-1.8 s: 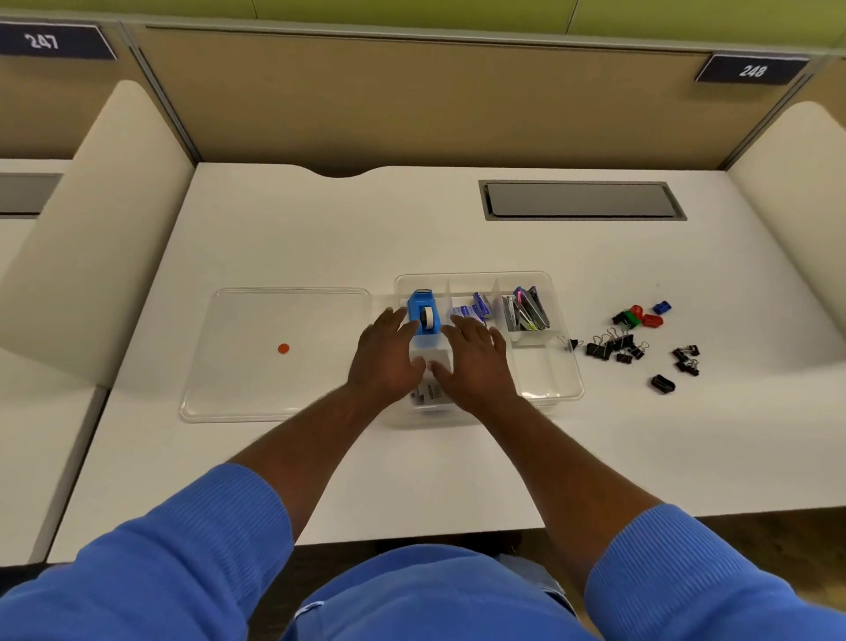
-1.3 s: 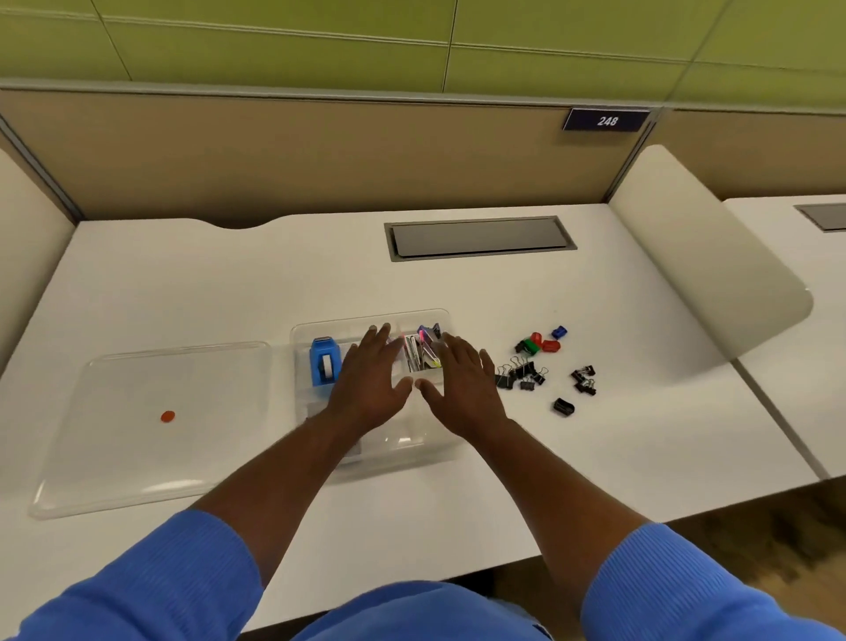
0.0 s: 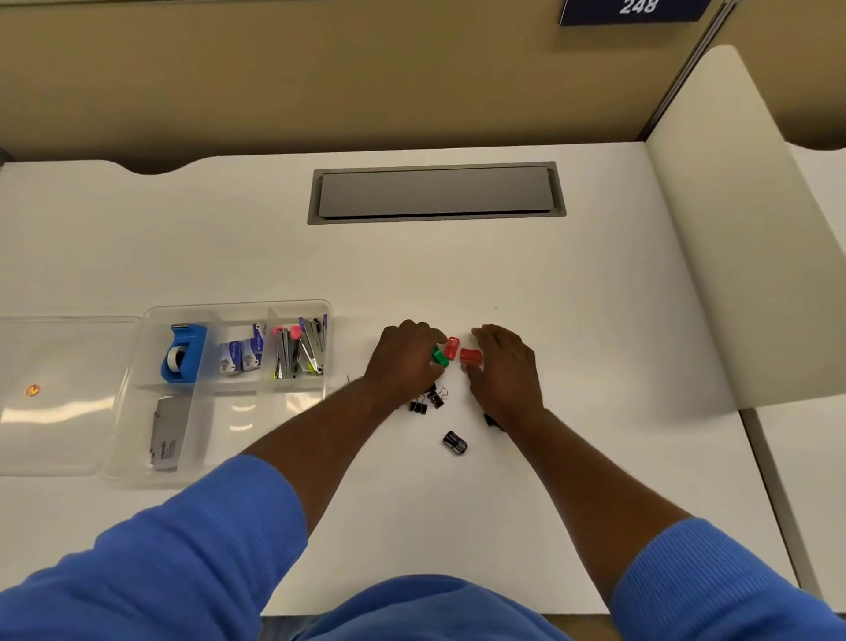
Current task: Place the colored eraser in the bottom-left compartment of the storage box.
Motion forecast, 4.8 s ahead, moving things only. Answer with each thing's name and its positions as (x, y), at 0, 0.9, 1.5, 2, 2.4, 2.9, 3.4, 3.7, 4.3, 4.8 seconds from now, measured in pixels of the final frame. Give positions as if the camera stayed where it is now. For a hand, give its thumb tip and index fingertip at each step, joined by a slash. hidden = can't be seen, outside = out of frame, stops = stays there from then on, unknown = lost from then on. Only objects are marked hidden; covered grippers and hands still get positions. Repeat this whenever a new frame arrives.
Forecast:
green sharpener: (440, 358) (433, 355) (319, 361) (235, 402) (222, 435) (215, 439) stops
red sharpener: (471, 357) (454, 347) (347, 354) (251, 389) (240, 410) stops
blue sharpener: hidden (471, 355) (370, 366) (278, 399) (269, 415) (242, 430) stops
black sharpener: (455, 443) (455, 443) (455, 443) (455, 443) (455, 443) (455, 443) (455, 443) (457, 439) (460, 430) (477, 408)
left hand: (441, 363)/(443, 339) (426, 361)/(423, 352) (308, 377)/(297, 364) (220, 418)/(212, 403) (205, 433)/(203, 409) (194, 428)/(198, 396) (287, 408)/(289, 381) (368, 399)/(373, 376) (450, 366)/(447, 335) (454, 367)/(455, 342)
right hand: (471, 364)/(478, 333) (464, 359)/(464, 342) (340, 374)/(346, 357) (237, 410)/(242, 392) (220, 429)/(229, 402) (196, 447)/(206, 410) (303, 430)/(315, 401) (399, 446)/(405, 411) (460, 433)/(447, 411) (475, 412)/(463, 392)

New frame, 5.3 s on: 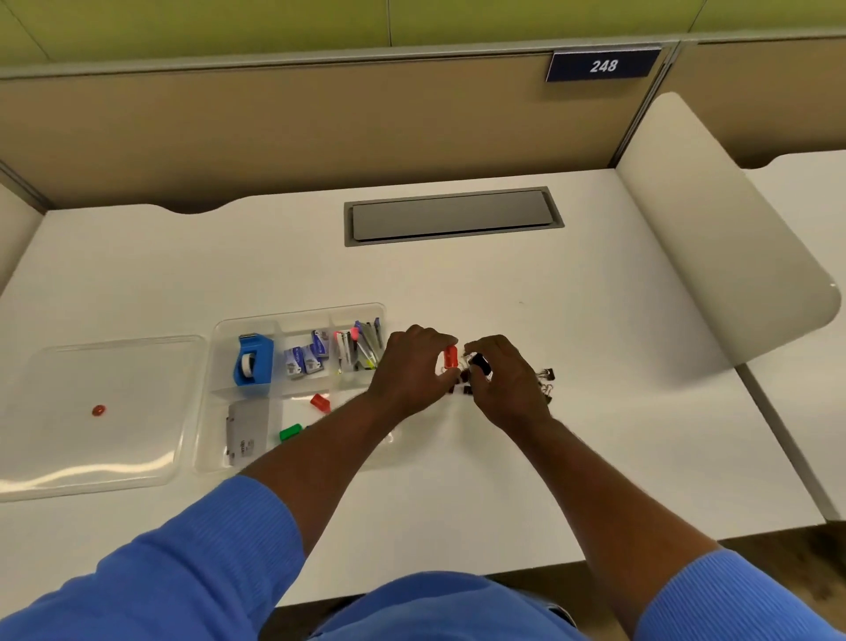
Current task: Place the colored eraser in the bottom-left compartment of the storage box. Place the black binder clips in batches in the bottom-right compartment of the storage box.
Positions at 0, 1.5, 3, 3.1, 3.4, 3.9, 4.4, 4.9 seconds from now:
red sharpener: (451, 357) (323, 398) stops
black sharpener: (480, 363) hidden (317, 446) stops
bunch of black binder clips: (546, 382) (546, 382) (524, 393) (522, 396) (514, 403) (515, 404) (517, 400) (521, 400)
left hand: (452, 372)/(448, 344) (334, 426)/(320, 373) (483, 414)/(482, 386) (498, 413)/(499, 387) (524, 413)/(516, 395) (522, 415)/(516, 411) (517, 405)/(513, 404) (509, 403)/(513, 404)
right hand: (476, 369)/(465, 352) (329, 430)/(347, 380) (546, 398)/(533, 394) (540, 401)/(527, 396) (528, 413)/(520, 403) (529, 412)/(524, 408) (528, 409)/(522, 398) (544, 403)/(525, 403)

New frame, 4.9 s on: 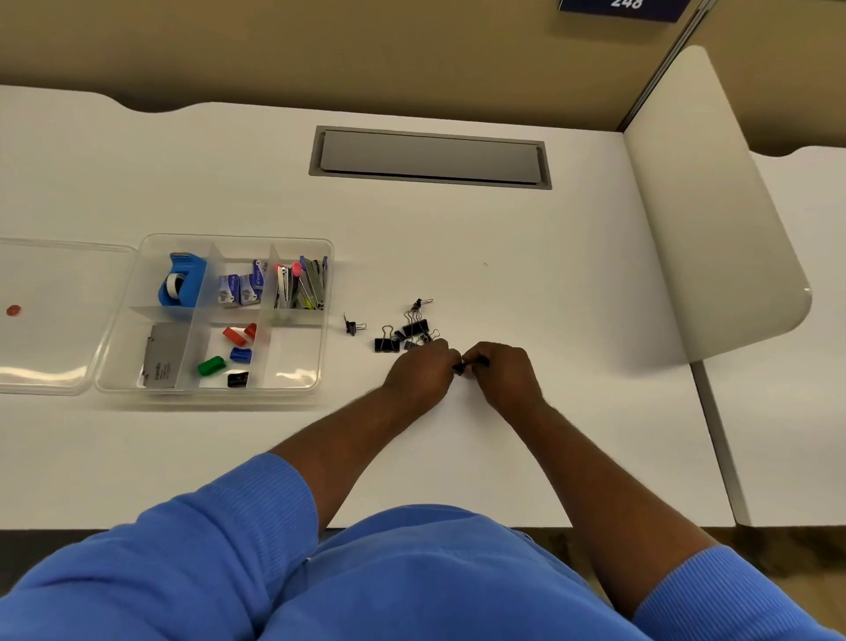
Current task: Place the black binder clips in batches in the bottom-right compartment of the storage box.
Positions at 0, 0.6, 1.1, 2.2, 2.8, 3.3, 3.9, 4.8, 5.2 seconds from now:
bunch of black binder clips: (465, 365) (481, 374) (465, 354) (281, 362) stops
bunch of black binder clips: (389, 342) (389, 342) (389, 342) (389, 342) (389, 342) (389, 342) (395, 351) (395, 347) (365, 342)
left hand: (446, 366)/(452, 367) (449, 375)/(451, 375) (441, 353)/(441, 350) (240, 319)/(252, 344) (366, 352)/(360, 316) (406, 372)/(386, 314) (391, 357)/(391, 335) (394, 359)/(389, 356) (362, 351)/(353, 347)
right hand: (482, 371)/(463, 368) (497, 381)/(477, 374) (477, 358)/(458, 347) (273, 343)/(276, 342) (371, 359)/(387, 323) (423, 378)/(436, 315) (428, 352)/(413, 310) (439, 351)/(443, 356) (416, 345)/(417, 347)

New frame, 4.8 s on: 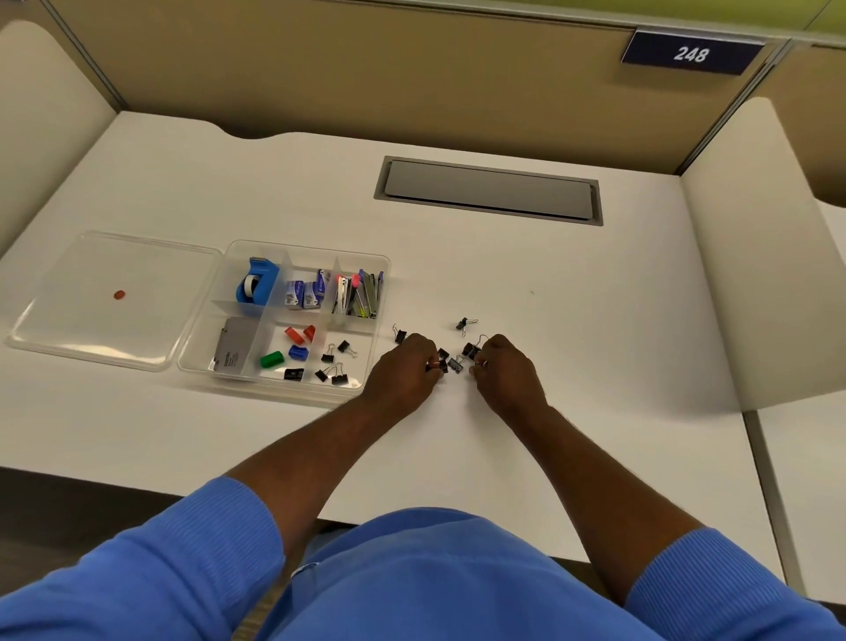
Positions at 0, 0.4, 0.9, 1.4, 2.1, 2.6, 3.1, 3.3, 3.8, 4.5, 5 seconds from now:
bunch of black binder clips: (438, 361) (410, 352) (347, 345) (340, 343) stops
black binder clip: (476, 366) (455, 357) (377, 337) (361, 348) stops
pair of black binder clips: (455, 365) (455, 365) (455, 365) (455, 365) (455, 365) (455, 365) (458, 362) (460, 360) (457, 373) (445, 368) (389, 338)
bunch of black binder clips: (471, 350) (471, 350) (471, 350) (471, 350) (471, 350) (471, 350) (471, 350) (464, 329) (473, 342) (468, 352) (421, 335)
black binder clip: (463, 324) (463, 324) (463, 324) (463, 324) (463, 324) (463, 324) (463, 324) (463, 324) (470, 307) (470, 328) (394, 325)
left hand: (437, 371)/(433, 367) (408, 359)/(401, 355) (343, 349)/(337, 316) (338, 358)/(333, 320) (420, 373)/(413, 312) (456, 384)/(447, 341) (461, 367)/(457, 354) (458, 364)/(461, 353) (455, 376)/(453, 373) (441, 372)/(444, 370) (385, 344)/(386, 343)
right hand: (479, 369)/(483, 374) (459, 360)/(459, 362) (364, 340)/(359, 328) (341, 360)/(340, 336) (437, 359)/(452, 318) (476, 355)/(484, 315) (466, 337)/(462, 305) (475, 339)/(463, 321) (492, 354)/(465, 320) (477, 353)/(472, 354) (429, 343)/(417, 338)

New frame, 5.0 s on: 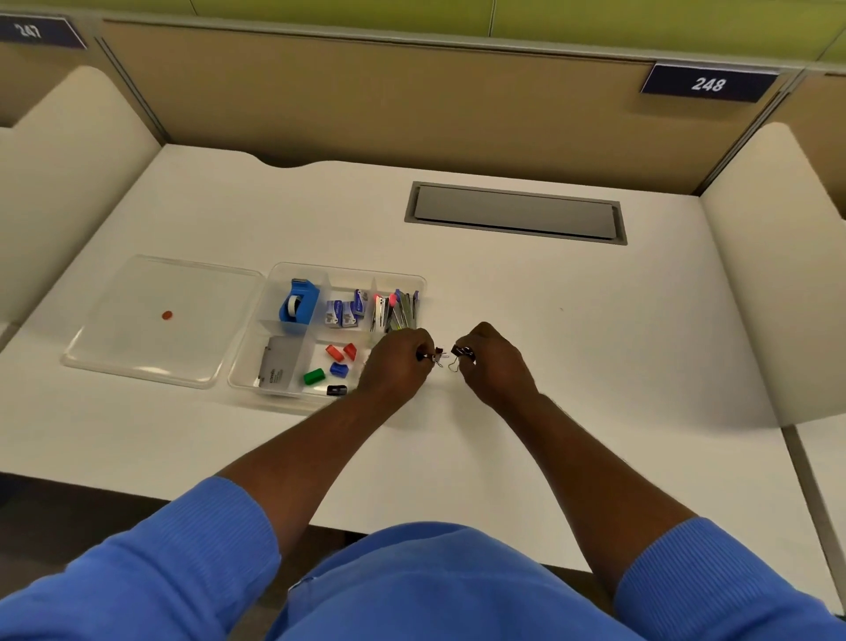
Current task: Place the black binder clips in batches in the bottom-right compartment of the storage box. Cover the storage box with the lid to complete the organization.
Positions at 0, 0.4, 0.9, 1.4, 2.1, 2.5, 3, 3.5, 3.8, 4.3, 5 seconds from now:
pair of black binder clips: (431, 354) (376, 357) (371, 360) hidden hidden hidden hidden hidden hidden hidden hidden
bunch of black binder clips: (463, 352) (395, 351) (383, 358) hidden hidden hidden hidden hidden hidden hidden hidden
black binder clip: hidden hidden hidden hidden hidden hidden (468, 358) (383, 348) (371, 357) hidden hidden
black binder clip: (458, 341) (375, 336) (375, 336) (375, 336) hidden hidden (511, 345) (309, 320) (241, 339) hidden hidden
left hand: (429, 360)/(430, 359) (373, 360)/(373, 357) (373, 367)/(376, 342) (425, 370)/(415, 314) (479, 373)/(456, 332) (457, 377)/(468, 366) (465, 363)/(471, 356) (378, 353)/(393, 333) (367, 363)/(381, 344) (358, 374)/(351, 320) (172, 347)/(162, 291)
right hand: (470, 359)/(458, 354) (398, 356)/(389, 350) (388, 370)/(384, 343) (421, 374)/(442, 322) (488, 370)/(493, 333) (510, 374)/(494, 367) (489, 359)/(475, 353) (408, 342)/(401, 329) (392, 362)/(387, 343) (361, 364)/(381, 318) (189, 344)/(232, 293)

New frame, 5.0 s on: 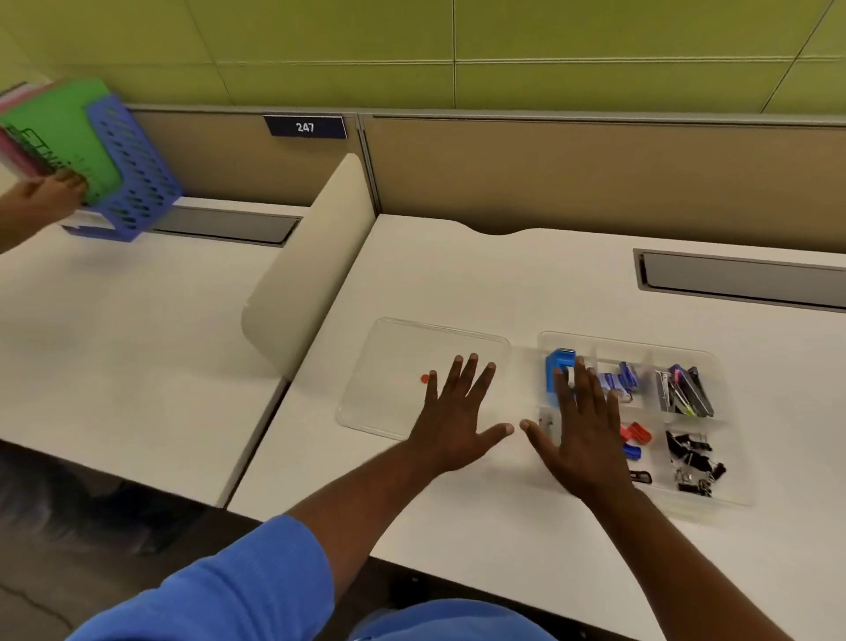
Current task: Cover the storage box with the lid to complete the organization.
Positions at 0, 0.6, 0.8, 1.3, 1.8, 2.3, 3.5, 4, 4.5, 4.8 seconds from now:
clear plastic lid with red dot: (426, 378) (426, 378) (426, 380) (421, 390) (463, 371) (586, 390) (625, 406) stops
left hand: (509, 423)/(489, 363) (390, 404)/(365, 364) (385, 396)/(362, 355) (354, 378)/(336, 366) (379, 356)/(382, 352) (503, 385)/(497, 376) (547, 395)/(530, 376) (589, 363)/(558, 326) (592, 366)/(560, 330) (598, 363)/(564, 326)
right hand: (527, 421)/(562, 369) (459, 424)/(495, 391) (460, 417)/(500, 389) (484, 407)/(500, 393) (549, 376)/(556, 375) (717, 405)/(710, 392) (743, 433)/(743, 416) (695, 373)/(717, 346) (683, 381)/(705, 351) (687, 379)/(714, 345)

